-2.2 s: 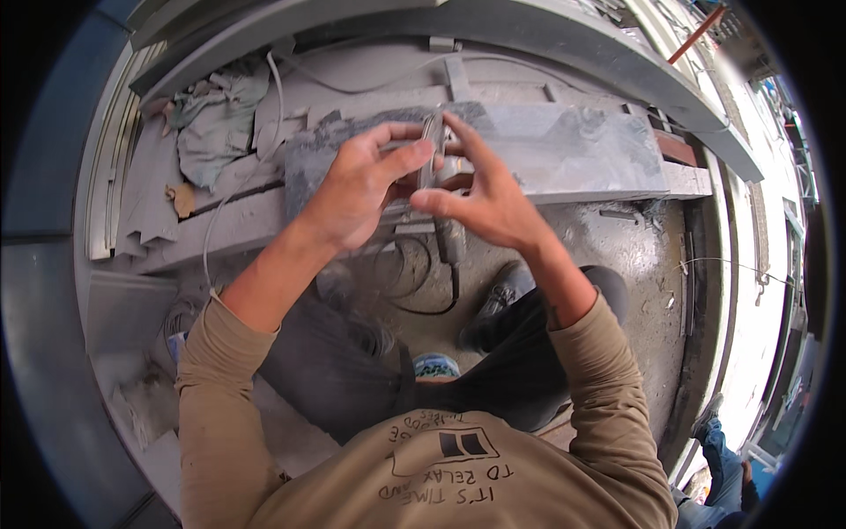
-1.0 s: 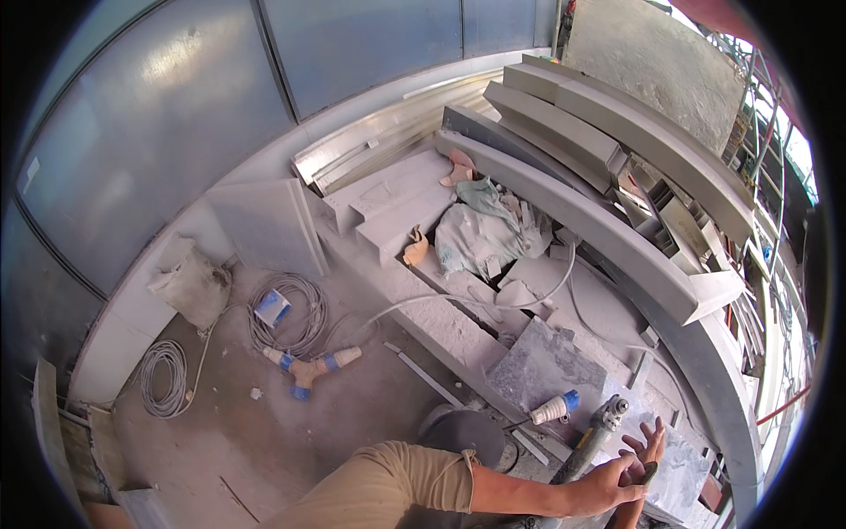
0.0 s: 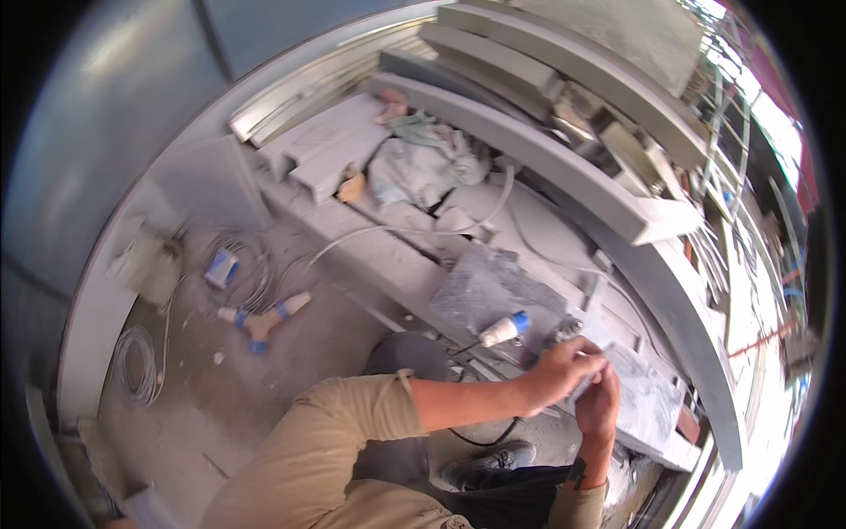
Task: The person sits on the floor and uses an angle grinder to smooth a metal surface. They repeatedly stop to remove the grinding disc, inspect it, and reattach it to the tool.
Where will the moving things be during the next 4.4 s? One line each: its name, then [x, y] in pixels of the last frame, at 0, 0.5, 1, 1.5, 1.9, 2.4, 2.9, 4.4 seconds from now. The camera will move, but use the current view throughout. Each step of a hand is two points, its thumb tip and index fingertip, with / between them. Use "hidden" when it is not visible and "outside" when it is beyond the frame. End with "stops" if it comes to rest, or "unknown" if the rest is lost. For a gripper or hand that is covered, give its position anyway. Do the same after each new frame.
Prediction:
round slotted metal grinding disc: [586, 378] [566, 342] [563, 332] [574, 340] [574, 350] [570, 348] [564, 343] [559, 343]
left hand: [596, 360]/[598, 363] [554, 309]/[578, 316] [547, 299]/[566, 303] [561, 319]/[574, 312] [564, 338]/[570, 321] [557, 326]/[565, 319] [550, 310]/[562, 309] unknown
right hand: [609, 366]/[586, 354] [591, 358]/[582, 332] [584, 350]/[575, 330] [594, 352]/[586, 328] [598, 355]/[590, 335] [596, 354]/[586, 335] [597, 353]/[576, 342] [590, 345]/[562, 345]

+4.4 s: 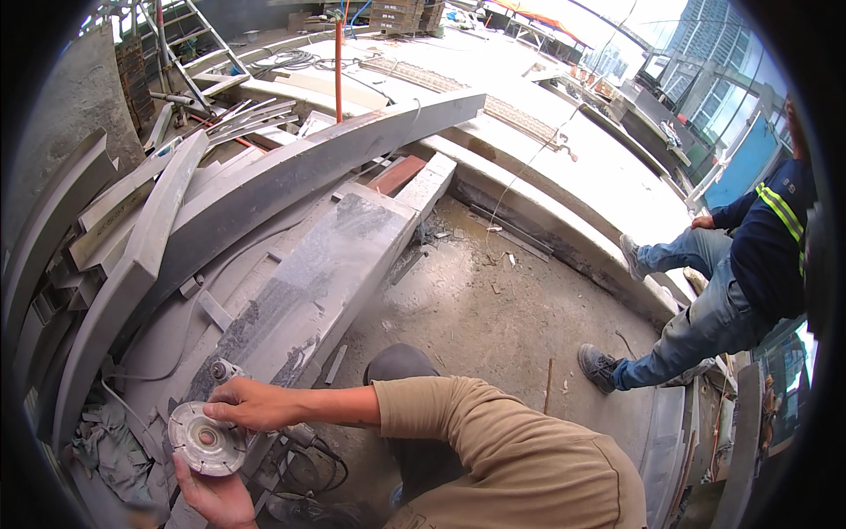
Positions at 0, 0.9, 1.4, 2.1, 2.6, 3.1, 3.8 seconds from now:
round slotted metal grinding disc: [206, 438] [207, 439] [203, 438] [211, 398] [199, 425] [187, 429] [184, 464]
right hand: [204, 408]/[216, 422] [205, 410]/[220, 424] [206, 399]/[223, 423] [226, 360]/[216, 378] [224, 373]/[216, 360] [221, 373]/[219, 346] [227, 398]/[220, 371]

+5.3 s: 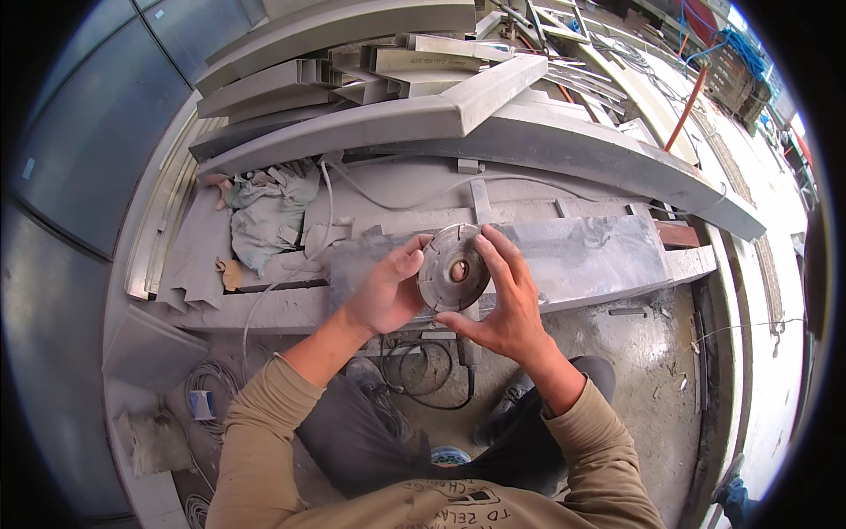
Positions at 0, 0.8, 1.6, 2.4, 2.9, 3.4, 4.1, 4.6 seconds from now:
round slotted metal grinding disc: [455, 268] [466, 276] [468, 279] [467, 286] [464, 282] [463, 283] [435, 257] [434, 258]
left hand: [417, 249]/[453, 242] [432, 269]/[461, 254] [440, 285]/[459, 256] [444, 264]/[463, 264] [440, 267]/[459, 263] [435, 267]/[456, 261] [387, 236]/[431, 228] [394, 231]/[427, 227]
right hand: [444, 317]/[479, 237] [438, 328]/[489, 232] [439, 325]/[489, 230] [445, 328]/[480, 241] [442, 328]/[481, 235] [441, 330]/[483, 233] [467, 281]/[469, 247] [460, 285]/[458, 255]

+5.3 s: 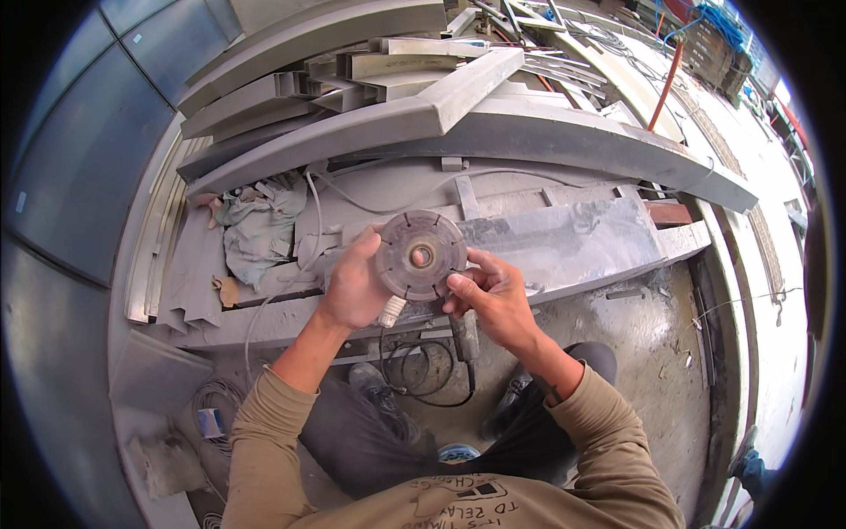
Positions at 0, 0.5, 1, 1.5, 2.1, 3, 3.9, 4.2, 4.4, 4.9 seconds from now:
round slotted metal grinding disc: [420, 255] [421, 260] [419, 269] [437, 244] [301, 221] [251, 326] hidden hidden hidden hidden
left hand: [372, 235]/[404, 228] [379, 237]/[403, 232] [387, 240]/[403, 241] [442, 255]/[447, 257] [309, 243]/[315, 237] [248, 342]/[247, 348] [379, 261]/[373, 219] [489, 317]/[497, 263] [480, 306]/[485, 253] [406, 221]/[436, 189]
right hand: [452, 276]/[447, 252] [451, 277]/[443, 265] [441, 290]/[436, 290] [493, 252]/[492, 254] [513, 237]/[501, 233] [471, 265]/[477, 252] [409, 270]/[413, 230] [461, 269]/[438, 246] [475, 240]/[428, 233] [470, 212]/[477, 173]

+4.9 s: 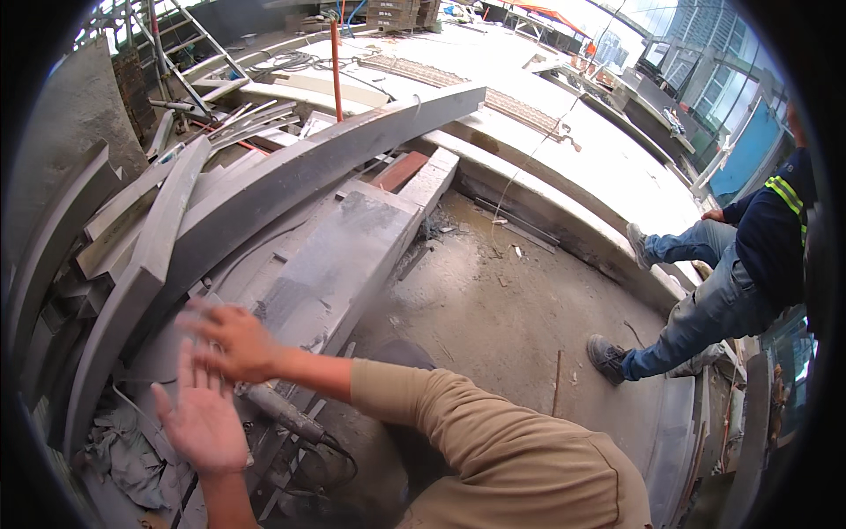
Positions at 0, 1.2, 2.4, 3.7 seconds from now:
left hand: [156, 404]/[166, 352] [242, 442]/[235, 415] [255, 445]/[246, 415] [259, 440]/[249, 415]
right hand: [195, 352]/[187, 309] [256, 473]/[224, 455] stops

